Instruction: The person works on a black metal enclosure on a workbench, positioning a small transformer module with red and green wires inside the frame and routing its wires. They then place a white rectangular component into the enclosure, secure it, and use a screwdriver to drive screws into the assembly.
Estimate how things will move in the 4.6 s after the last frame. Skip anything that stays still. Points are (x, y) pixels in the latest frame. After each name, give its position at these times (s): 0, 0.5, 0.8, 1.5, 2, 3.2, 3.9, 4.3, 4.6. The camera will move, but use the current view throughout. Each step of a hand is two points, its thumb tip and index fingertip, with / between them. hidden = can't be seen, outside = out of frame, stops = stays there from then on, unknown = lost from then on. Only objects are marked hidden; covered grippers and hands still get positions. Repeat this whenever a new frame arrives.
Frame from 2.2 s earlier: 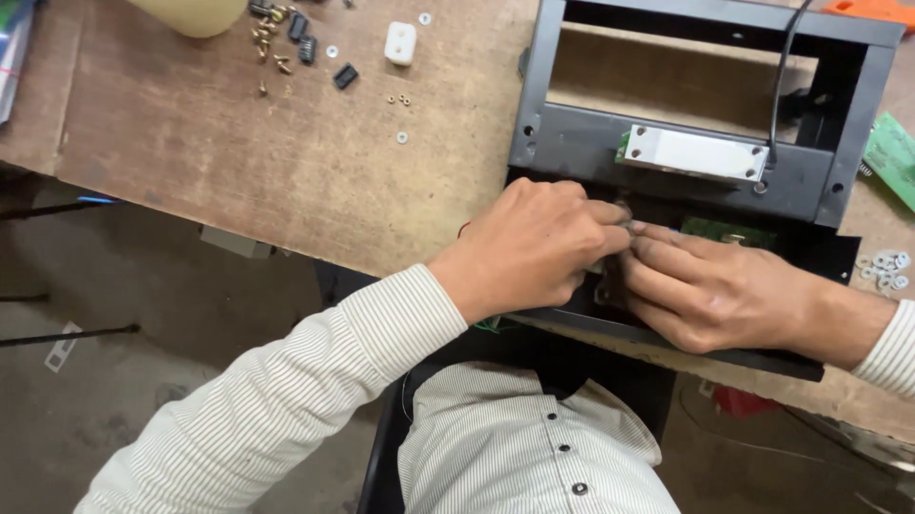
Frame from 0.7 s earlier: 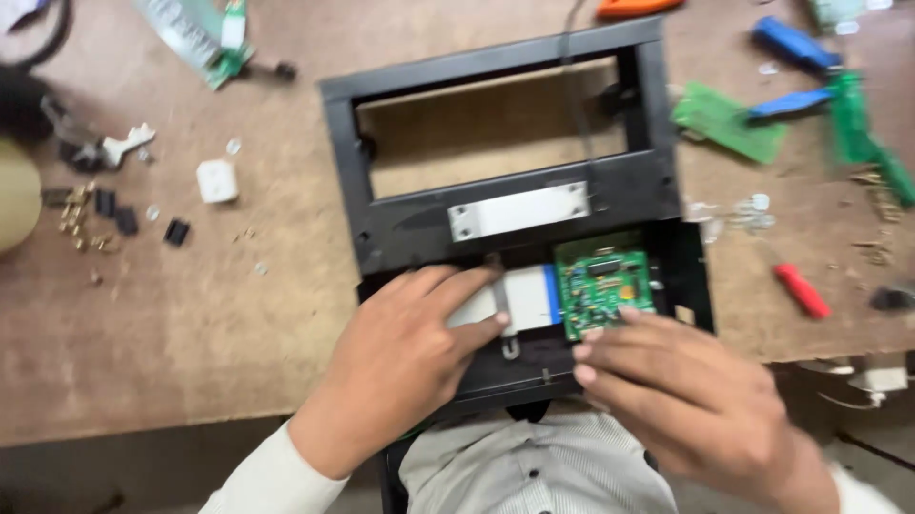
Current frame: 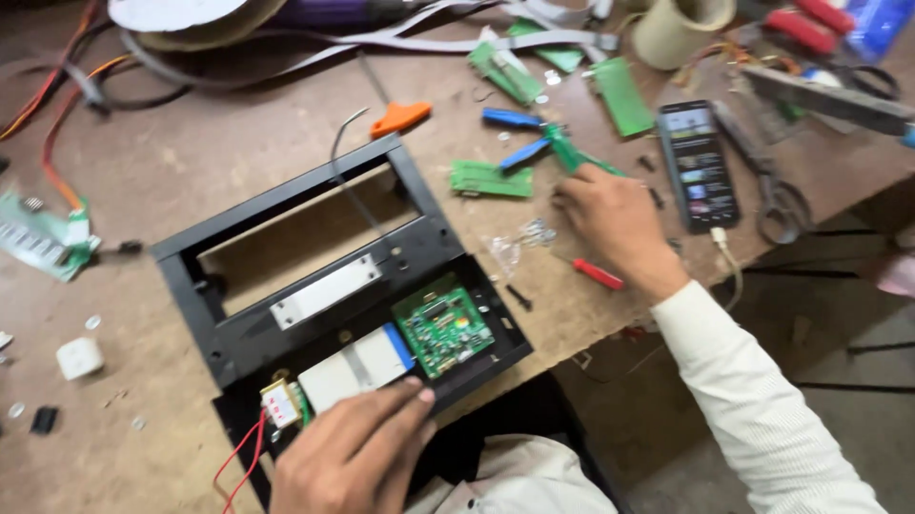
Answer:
black metal enclosure: (340, 314) (340, 314) (340, 314) (402, 330) (426, 317) (392, 332) (334, 366) (306, 383) (314, 374)
left hand: (427, 424)/(425, 394) (468, 439)/(464, 420) (449, 479)/(455, 469) (436, 471)/(435, 465) (441, 471)/(441, 462) (426, 465)/(431, 451) (413, 507)/(401, 473) outside/(384, 470) (353, 502)/(381, 457)
right hand: (558, 201)/(562, 194) (483, 436)/(473, 420) (459, 478)/(447, 450) (488, 463)/(456, 444) (486, 470)/(454, 425) (390, 428)/(322, 390) (379, 435)/(333, 398) (385, 435)/(347, 397) (389, 438)/(373, 413)

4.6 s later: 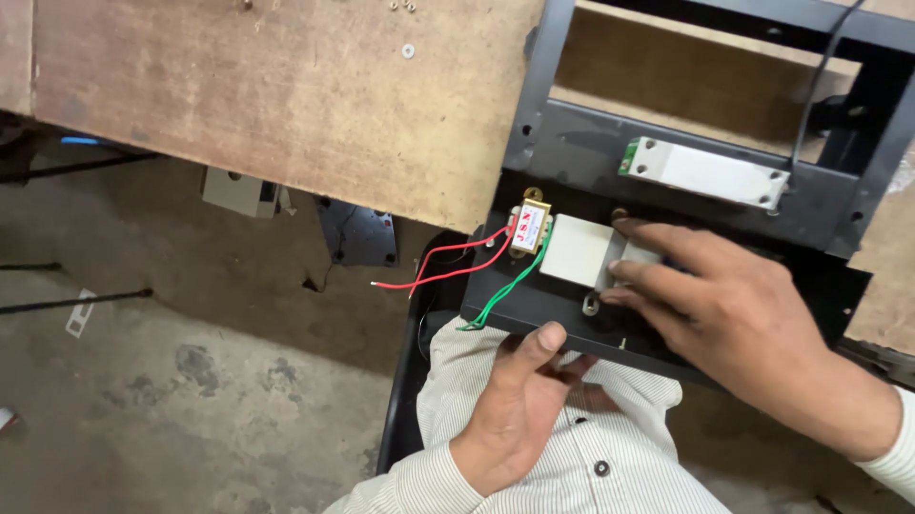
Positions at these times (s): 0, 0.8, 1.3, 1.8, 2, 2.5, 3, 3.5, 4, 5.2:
black metal enclosure: (693, 193) (707, 186) (731, 190) (713, 192) (712, 202) (696, 211) (699, 211) (698, 209) (691, 209) (691, 212)
left hand: (551, 330)/(570, 302) (557, 323)/(555, 299) (570, 323)/(569, 299) (556, 327)/(558, 302) (558, 330)/(563, 304) (551, 340)/(556, 308) (547, 337)/(551, 310) (528, 360)/(547, 318) (531, 377)/(551, 331) (557, 367)/(560, 333)
right hand: (621, 303)/(624, 267) outside unknown

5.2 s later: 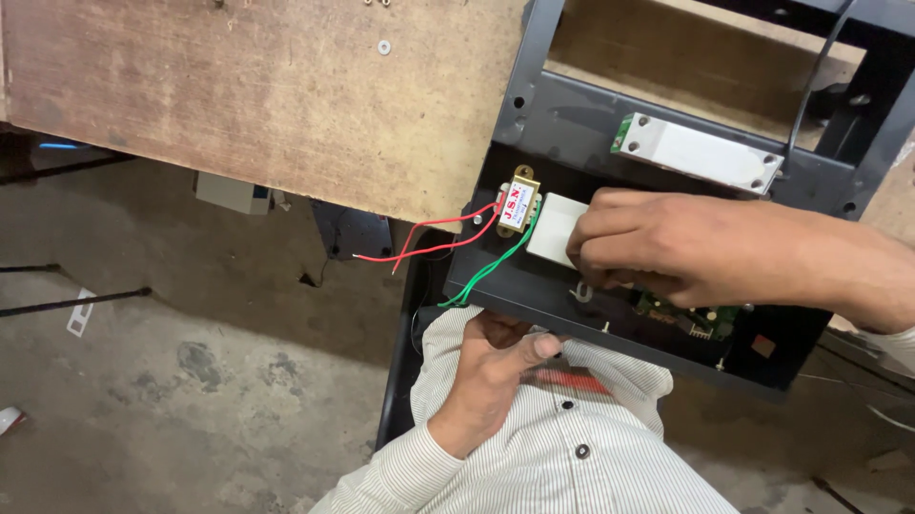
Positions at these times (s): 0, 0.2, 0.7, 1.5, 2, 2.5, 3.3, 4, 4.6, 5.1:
black metal enclosure: (686, 177) (692, 175) (693, 175) (680, 169) (679, 169) (682, 170) (688, 173) (681, 172) (669, 168) (679, 166)
left hand: (551, 341)/(555, 309) (556, 338)/(552, 315) (552, 339)/(555, 310) (534, 315)/(525, 281) (540, 316)/(529, 291) (543, 321)/(535, 296) (542, 317)/(535, 288) (538, 318)/(531, 288) (533, 314)/(523, 281) (533, 317)/(527, 280)
right hand: (655, 291)/(601, 275) (651, 291)/(600, 273) (655, 294)/(601, 279) (613, 291)/(577, 269) (623, 289)/(574, 268) (621, 291)/(575, 270) (606, 311)/(561, 291) (594, 306)/(570, 297) (577, 305)/(566, 293) (590, 301)/(562, 291)

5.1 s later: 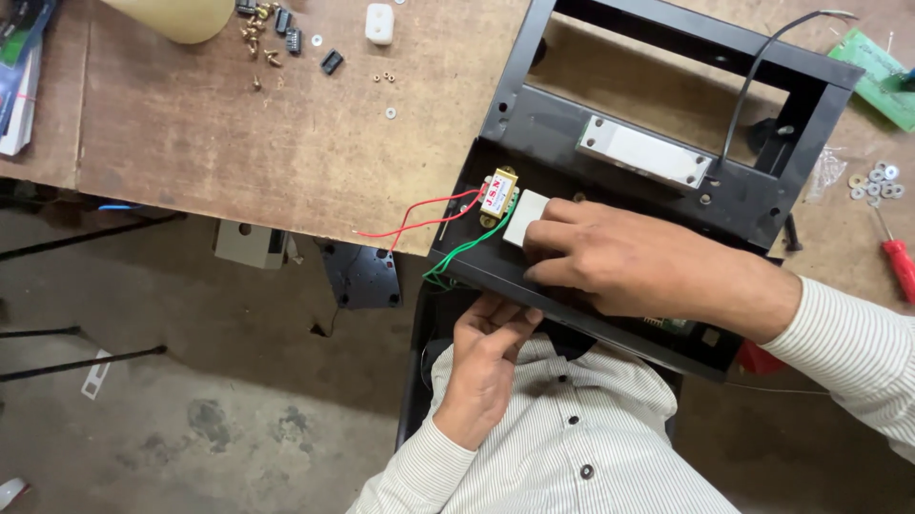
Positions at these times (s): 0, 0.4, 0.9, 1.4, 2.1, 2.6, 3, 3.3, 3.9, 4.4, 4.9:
black metal enclosure: (639, 178) (613, 178) (609, 177) (633, 173) (649, 187) (650, 185) (649, 180) (638, 175) (623, 175) (638, 166) (645, 170)
large green-handled screwdriver: hidden outside outside outside outside outside outside outside outside (889, 305) (651, 234)
left hand: (529, 320)/(521, 288) (523, 319)/(514, 289) (525, 318)/(518, 289) (535, 314)/(526, 284) (536, 321)/(528, 291) (538, 321)/(528, 291) (538, 318)/(529, 285) (536, 314)/(532, 271) (528, 286)/(532, 270) (533, 286)/(529, 264) (536, 289)/(535, 264)
right hand: (572, 291)/(548, 284) (844, 208)/(853, 186) outside (638, 298)/(615, 266) (570, 294)/(548, 272) (561, 298)/(556, 274) (560, 290)/(552, 269) (866, 217)/(878, 215) outside (830, 252)/(869, 212) (621, 253)/(710, 144)

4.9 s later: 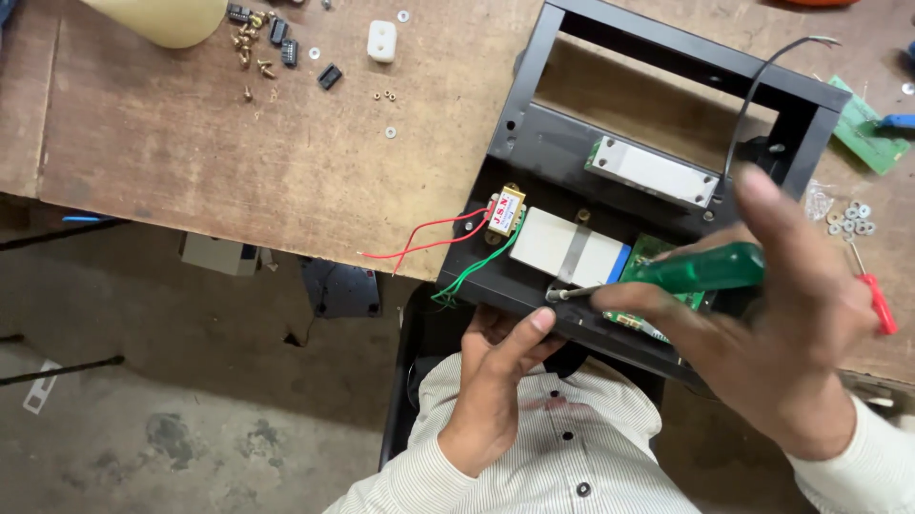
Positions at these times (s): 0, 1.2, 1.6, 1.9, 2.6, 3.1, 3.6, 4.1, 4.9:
black metal enclosure: (643, 200) (638, 237) (614, 243) (601, 238) (609, 219) (609, 221) (610, 231) (611, 222) (615, 208)
large green-handled screwdriver: (672, 274) (612, 302) (620, 273) (620, 271) (617, 264) (611, 260) (634, 274) (738, 235) (708, 195)
left hand: (539, 317)/(533, 289) (536, 321)/(538, 287) (530, 319)/(528, 285) (531, 319)/(531, 286) (532, 315)/(533, 286) (532, 318)/(535, 284) (533, 316)/(537, 288) (533, 317)/(537, 289) (504, 310)/(528, 299)
right hand: (633, 287)/(730, 190) (587, 320)/(579, 193) (594, 306)/(618, 201) (590, 306)/(623, 193) (603, 305)/(648, 228) (587, 306)/(613, 201) (582, 298)/(667, 208) (663, 267)/(696, 241) (680, 201)/(762, 143)

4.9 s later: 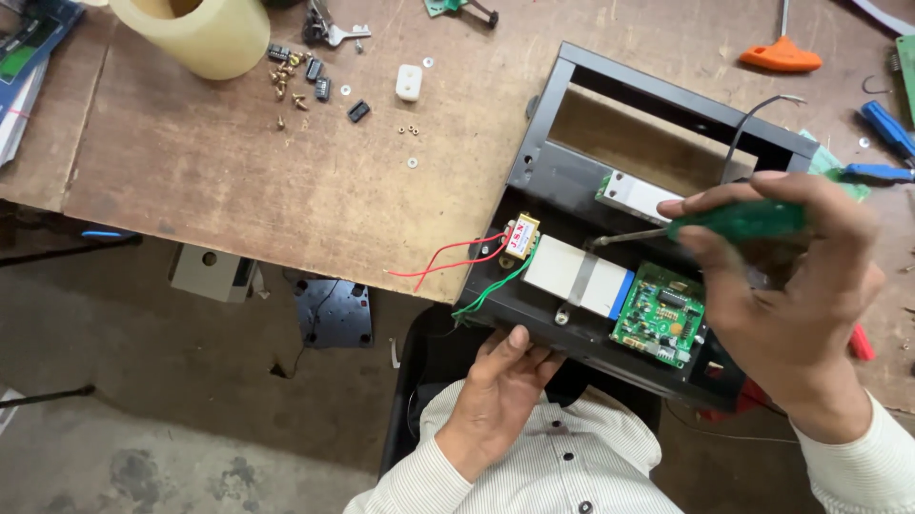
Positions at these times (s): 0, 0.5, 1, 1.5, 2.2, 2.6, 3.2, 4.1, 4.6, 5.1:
black metal enclosure: (639, 228) (650, 227) (659, 224) (693, 215) (671, 255) (681, 263) (676, 193) (700, 188) stops
large green-handled screwdriver: (712, 223) (688, 223) (712, 209) (732, 211) outside hidden hidden outside stops
black power socket: outside outside outside outside outside outside outside outside (898, 387) (688, 420)
left hand: (520, 328)/(539, 320) (522, 324)/(543, 317) (533, 326)/(538, 305) (561, 354)/(574, 369) (487, 241)/(522, 224) (508, 300)/(502, 291) (643, 327)/(648, 319) (627, 291)/(632, 272) (584, 85)/(542, 12) (680, 441)/(691, 395)
right hand: (693, 225)/(766, 175) (655, 236)/(704, 124) (670, 233)/(722, 134) (654, 227)/(680, 125) outside (766, 359)/(789, 318) (714, 319)/(730, 281) (851, 368)/(876, 370) (875, 398)/outside (682, 437)/(723, 419)

